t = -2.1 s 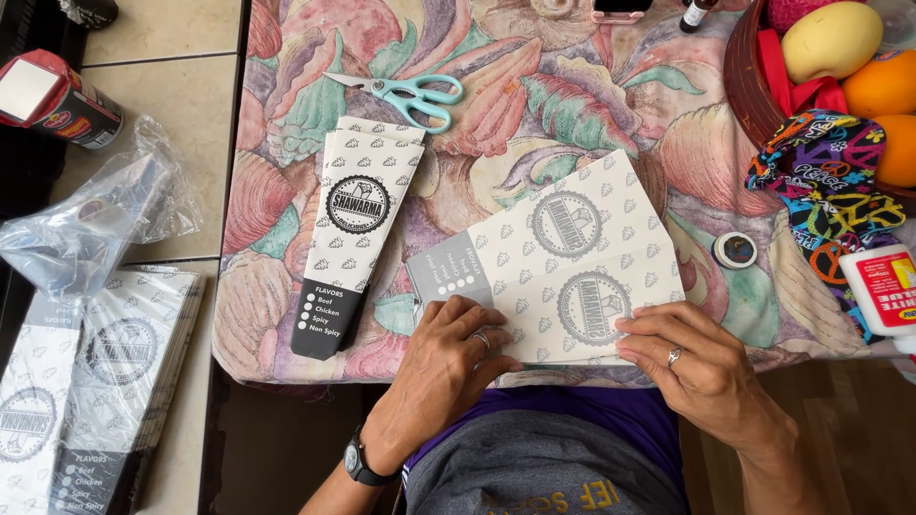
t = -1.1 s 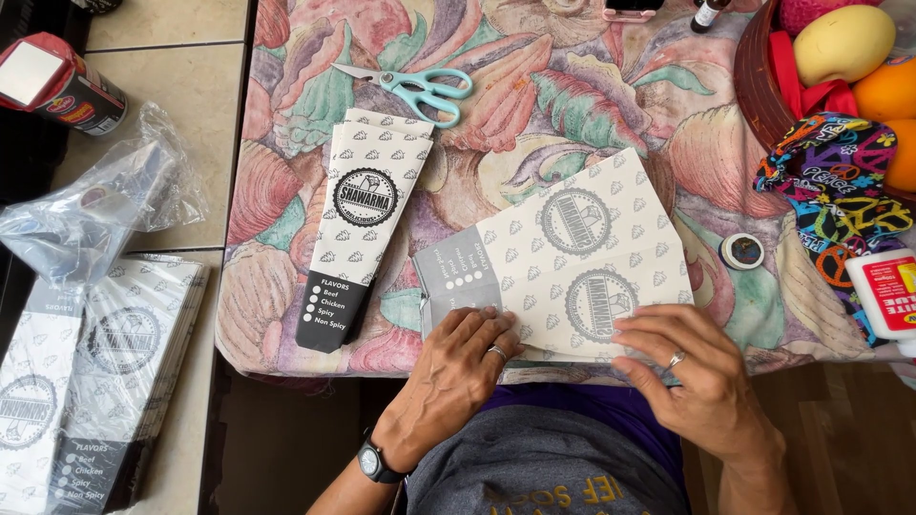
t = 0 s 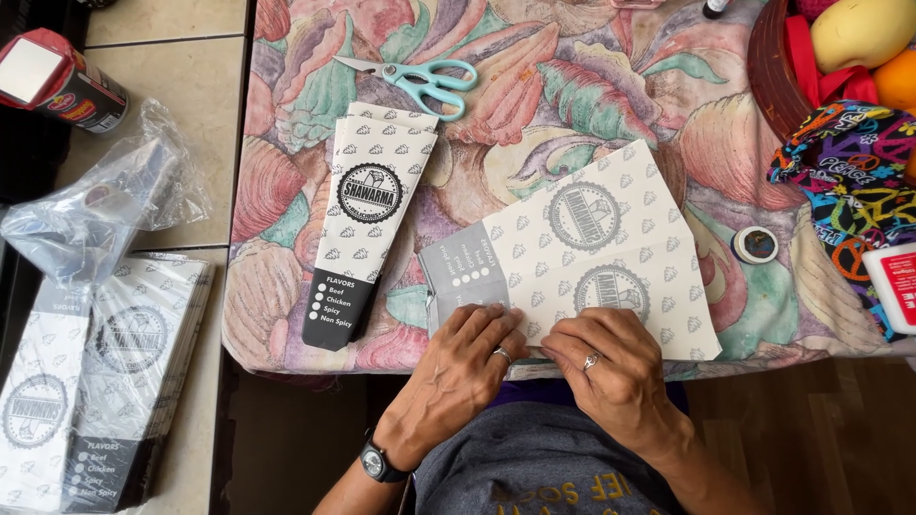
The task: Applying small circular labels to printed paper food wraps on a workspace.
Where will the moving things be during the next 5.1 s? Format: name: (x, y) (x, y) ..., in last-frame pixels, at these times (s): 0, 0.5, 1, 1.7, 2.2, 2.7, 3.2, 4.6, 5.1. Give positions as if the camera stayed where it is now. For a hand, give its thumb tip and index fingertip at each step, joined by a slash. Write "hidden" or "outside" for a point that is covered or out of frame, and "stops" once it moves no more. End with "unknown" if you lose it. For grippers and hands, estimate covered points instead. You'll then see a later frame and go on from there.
left hand: (511, 347)/(520, 341) (473, 348)/(470, 340) (466, 351)/(456, 346) (461, 333)/(457, 334) (465, 332)/(454, 331) (482, 360)/(498, 333) (480, 379)/(530, 349) (504, 358)/(581, 335) (496, 354)/(579, 333)
right hand: (544, 337)/(547, 338) (545, 340)/(549, 345) (528, 342)/(530, 347) (526, 328)/(532, 332) (530, 326)/(534, 335) (528, 327)/(536, 333) (579, 334)/(589, 332) (614, 339)/(641, 336) (638, 336)/(649, 335)

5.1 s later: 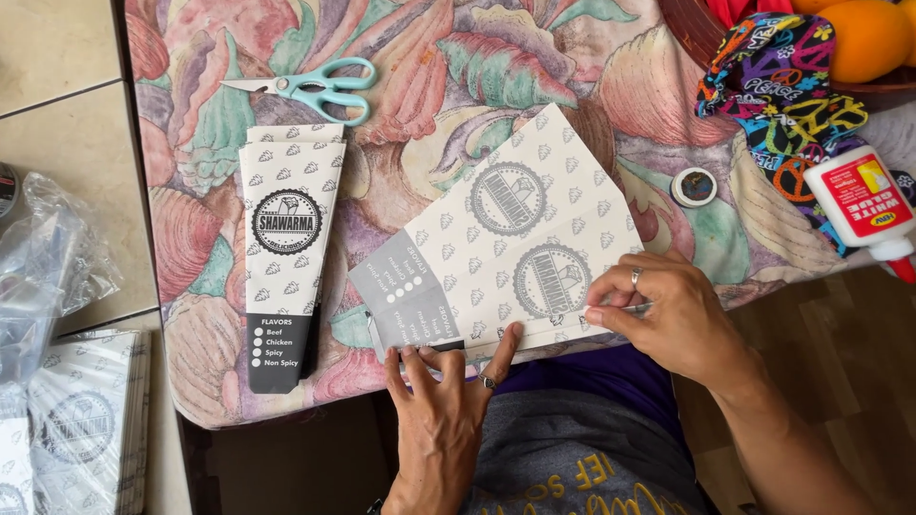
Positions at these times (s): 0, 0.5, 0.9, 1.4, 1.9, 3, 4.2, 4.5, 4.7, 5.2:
small round white jar with dark top: (694, 187) (694, 187) (695, 190) (642, 306) (673, 301) (452, 343) (415, 353) (350, 358) (455, 352) (341, 318)
left hand: (444, 363)/(518, 327) (437, 364)/(518, 328) (435, 371)/(520, 328) (446, 367)/(517, 327) (449, 370)/(519, 326) (468, 359)/(441, 344) (438, 362)/(421, 355) (363, 377)/(352, 360) (469, 368)/(461, 356) (347, 344)/(352, 324)
right hand: (585, 313)/(595, 310) (650, 302)/(654, 294) (671, 198)/(690, 194) (627, 327)/(633, 310) (659, 322)/(674, 302) (443, 359)/(441, 342) (513, 345)/(505, 345) (512, 347)/(504, 345) (515, 347)/(504, 347) (507, 357)/(500, 343)

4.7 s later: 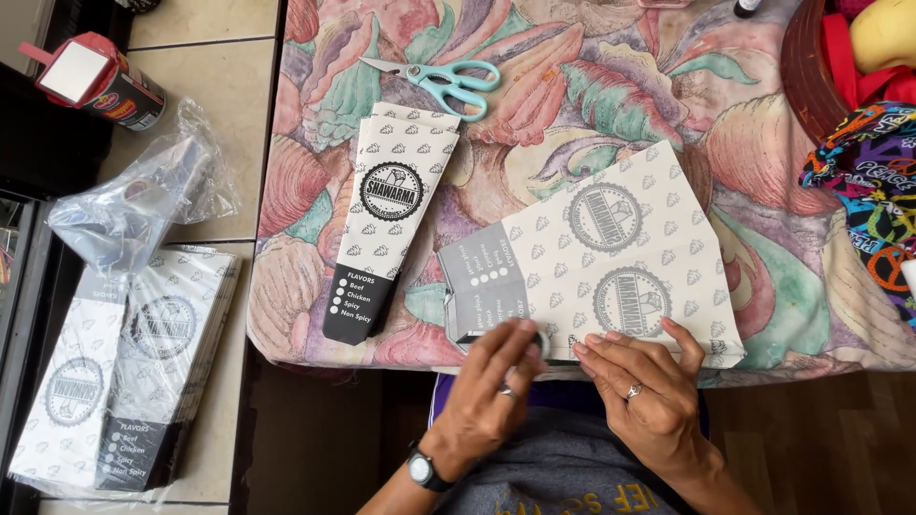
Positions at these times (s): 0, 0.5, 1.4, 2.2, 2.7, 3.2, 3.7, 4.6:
printed shawarma paper wrap: (595, 263) (597, 263) (595, 258) (600, 211) (592, 251) (579, 265) (596, 286) (604, 286)
small round white jar with dark top: (530, 343) (427, 287) stops
left hand: (538, 362)/(535, 348) (426, 312)/(436, 295) (503, 330)/(511, 320) (535, 355)/(522, 338) (564, 361)/(543, 307) (559, 357)/(543, 307) (559, 358)/(529, 326) (488, 305)/(512, 293)
right hand: (585, 354)/(577, 351) (573, 362)/(572, 346) (572, 330)/(574, 332) (584, 296)/(589, 306) (590, 213)/(590, 208) (595, 199)/(599, 199) (590, 314)/(577, 311) (695, 333)/(685, 335)

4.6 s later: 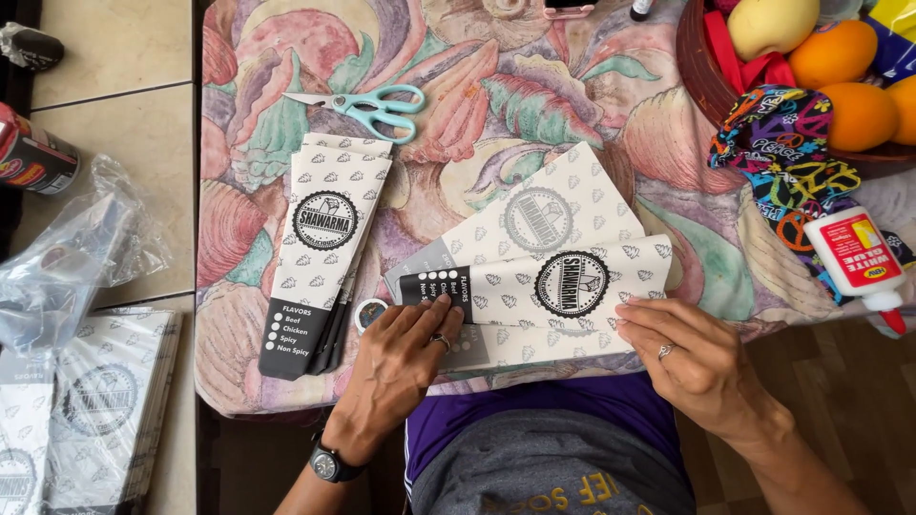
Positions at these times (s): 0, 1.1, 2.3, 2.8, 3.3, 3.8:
small round white jar with dark top: (372, 315) (372, 315) (413, 273) (399, 276) (634, 242) (474, 263)
left hand: (437, 324)/(457, 310) (467, 331)/(504, 310) (503, 375)/(546, 331) (497, 364)/(541, 318) (485, 364)/(547, 317) (494, 353)/(537, 316)
right hand: (628, 323)/(620, 326) (642, 324)/(630, 324) (426, 302)/(405, 288) (426, 281)/(382, 290) (649, 262)/(622, 248) (512, 254)/(457, 280)

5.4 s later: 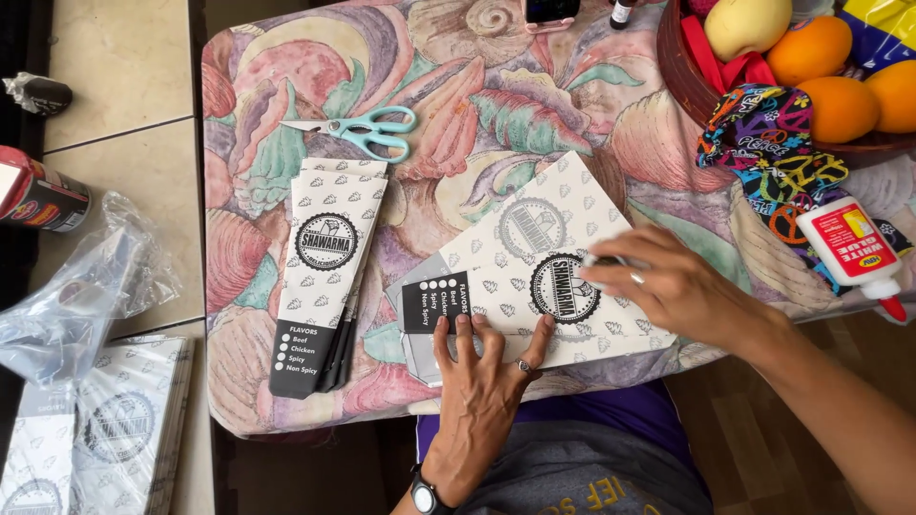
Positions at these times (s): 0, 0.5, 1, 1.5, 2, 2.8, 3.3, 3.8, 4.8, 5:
printed shawarma paper wrap: (532, 296) (530, 295) (532, 295) (308, 251) (312, 274) (319, 275) stops
small round white jar with dark top: (607, 266) (507, 256) (682, 242) stops
printed shawarma paper wrap: (525, 235) (525, 235) (525, 235) (525, 235) (525, 235) (523, 277) stops
left hand: (500, 354)/(549, 321) (560, 387)/(551, 315) (502, 342)/(547, 314) (263, 302)/(278, 293) (349, 328)/(313, 295) (448, 369)/(402, 309) (446, 382)/(408, 323) (452, 382)/(422, 342) stops
right hand: (605, 289)/(585, 271) (524, 258)/(492, 273) (683, 256)/(678, 232) (681, 253)/(678, 229) (680, 253)/(683, 227) (598, 361)/(600, 315) (634, 351)/(650, 304) (586, 360)/(582, 337) (570, 348)/(569, 342) (568, 347)/(567, 340)

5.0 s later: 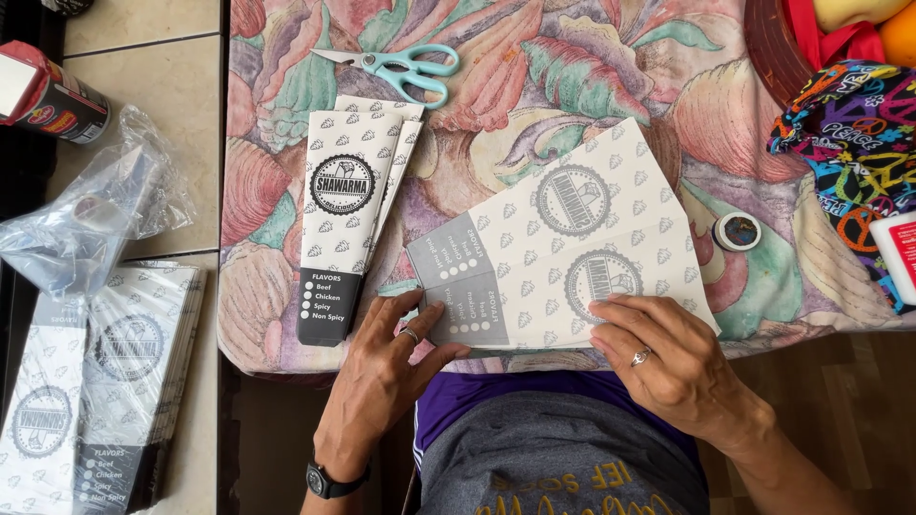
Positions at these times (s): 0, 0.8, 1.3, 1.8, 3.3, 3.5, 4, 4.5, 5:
left hand: (461, 348)/(437, 305) (464, 341)/(462, 331) (463, 343)/(459, 329) (445, 332)/(441, 338) (454, 382)/(492, 334) (500, 371)/(517, 337) (520, 382)/(551, 329) (472, 348)/(563, 327) (463, 355)/(565, 326)
right hand: (596, 330)/(596, 323) (583, 323)/(589, 323) (510, 333)/(512, 334) (512, 332)/(518, 334) (574, 322)/(580, 333) (577, 328)/(575, 325) (569, 323)/(589, 323) (614, 324)/(623, 321) (649, 321)/(666, 323)

